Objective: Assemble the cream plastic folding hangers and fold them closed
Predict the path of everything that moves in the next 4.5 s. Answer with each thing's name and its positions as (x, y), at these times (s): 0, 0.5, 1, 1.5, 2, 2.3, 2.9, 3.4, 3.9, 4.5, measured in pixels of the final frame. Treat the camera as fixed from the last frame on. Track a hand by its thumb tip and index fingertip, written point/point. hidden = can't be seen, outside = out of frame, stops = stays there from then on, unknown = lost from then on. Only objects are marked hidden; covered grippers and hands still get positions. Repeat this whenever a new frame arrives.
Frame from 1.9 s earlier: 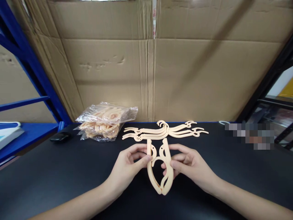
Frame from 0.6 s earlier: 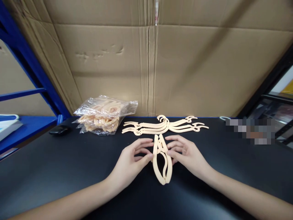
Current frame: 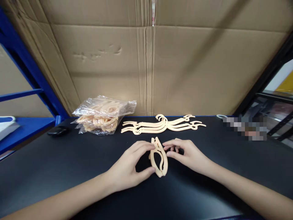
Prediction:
cream plastic folding hanger: (158, 158) (154, 153) (152, 152) stops
left hand: (154, 167)/(160, 149) (153, 170)/(158, 148) (152, 168)/(157, 146) (134, 141)/(140, 139) stops
right hand: (167, 154)/(161, 148) (165, 161)/(156, 155) (166, 159)/(155, 153) (171, 152)/(165, 152) (171, 153)/(166, 153) (171, 152)/(165, 153) (176, 149)/(173, 152) (176, 143)/(174, 146) (179, 131)/(182, 135) (185, 127)/(181, 128)

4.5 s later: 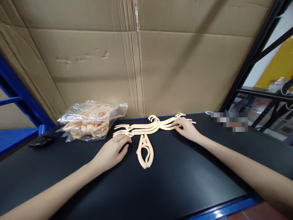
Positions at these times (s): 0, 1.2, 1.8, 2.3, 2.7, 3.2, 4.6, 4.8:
cream plastic folding hanger: (158, 128) (164, 116) (156, 125) (149, 123) (148, 121) (149, 122) (151, 138) (155, 150)
left hand: (128, 145)/(133, 144) (128, 144)/(131, 138) (134, 147)/(134, 130) (127, 140)/(131, 131) (126, 138)/(128, 132) (127, 139)/(130, 134) (128, 135)/(126, 129) (132, 139)/(130, 131)
right hand: (176, 126)/(172, 127) (175, 123)/(175, 122) (170, 132)/(168, 131) (176, 123)/(177, 126) (172, 127)/(175, 124) (175, 125)/(173, 122) (175, 123)/(170, 118) (173, 126)/(174, 122)

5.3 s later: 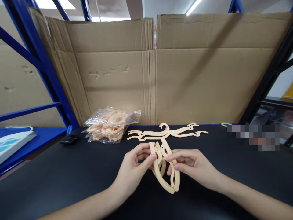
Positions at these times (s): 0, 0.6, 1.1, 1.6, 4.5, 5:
cream plastic folding hanger: (159, 164) (159, 164) (159, 164) (157, 159) (152, 156) (152, 156)
cream plastic folding hanger: (167, 169) (166, 168) (166, 169) (173, 157) (168, 155) (168, 155)
left hand: (158, 154)/(157, 147) (161, 160)/(162, 152) (163, 161)/(162, 151) (158, 178)/(166, 168) (145, 153)/(148, 152) (146, 152)/(149, 150)
right hand: (174, 168)/(167, 163) (175, 164)/(164, 165) (172, 168)/(162, 163) (177, 155)/(171, 151) unknown

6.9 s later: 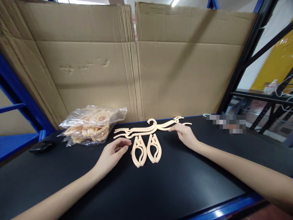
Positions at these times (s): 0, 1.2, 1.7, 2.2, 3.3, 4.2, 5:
cream plastic folding hanger: (155, 128) (155, 128) (155, 128) (155, 128) (156, 129) (156, 126) (161, 111)
left hand: (129, 146)/(131, 144) (129, 147)/(130, 144) (128, 148)/(130, 145) (127, 147)/(130, 144) (129, 146)/(131, 144) (127, 146)/(129, 143) (123, 140)/(118, 129)
right hand: (179, 130)/(169, 133) (178, 129)/(173, 132) (179, 128)/(175, 126) (176, 127)/(172, 125) (175, 129)/(171, 127) (175, 126)/(174, 128) (182, 121)/(180, 121)

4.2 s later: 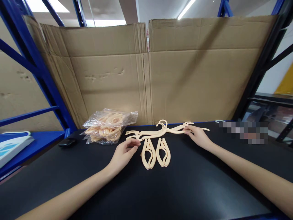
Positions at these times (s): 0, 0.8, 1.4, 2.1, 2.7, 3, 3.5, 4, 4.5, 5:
cream plastic folding hanger: (165, 130) (171, 115) (157, 130) (158, 133) (157, 133) (159, 139) (160, 160) (159, 162) (158, 161) (157, 158)
left hand: (138, 147)/(140, 144) (136, 141)/(131, 130) (143, 149)/(144, 138) (140, 147)/(139, 139) (139, 148)/(140, 139) (140, 147)/(139, 137) (145, 148)/(143, 139) (153, 155)/(152, 146) (150, 152)/(149, 147) (152, 155)/(151, 148)
right hand: (185, 131)/(184, 133) (192, 126)/(190, 126) (182, 138)/(180, 138) (189, 133)/(184, 131) (182, 139)/(179, 133) (182, 139)/(179, 134) (178, 142)/(180, 135) (171, 157)/(165, 155) (170, 166)/(160, 155) (172, 171)/(160, 157)

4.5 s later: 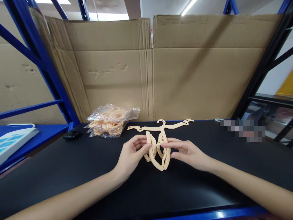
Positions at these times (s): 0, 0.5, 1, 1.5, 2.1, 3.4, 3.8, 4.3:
cream plastic folding hanger: (149, 152) (149, 152) (149, 152) (149, 152) (149, 145) stops
cream plastic folding hanger: (159, 152) (159, 150) (162, 150) (176, 143) stops
left hand: (152, 143)/(151, 140) (154, 147)/(153, 140) (154, 148)/(154, 139) (152, 160)/(158, 148) (161, 182)/(163, 153) (147, 146)/(150, 138) (145, 144)/(148, 138) (144, 145)/(147, 139)
right hand: (171, 156)/(162, 146) (173, 160)/(162, 148) (175, 157)/(162, 145) (178, 144)/(174, 140) (173, 172)/(164, 148) (177, 141)/(171, 134) (180, 134)/(183, 138) (180, 132)/(188, 137)

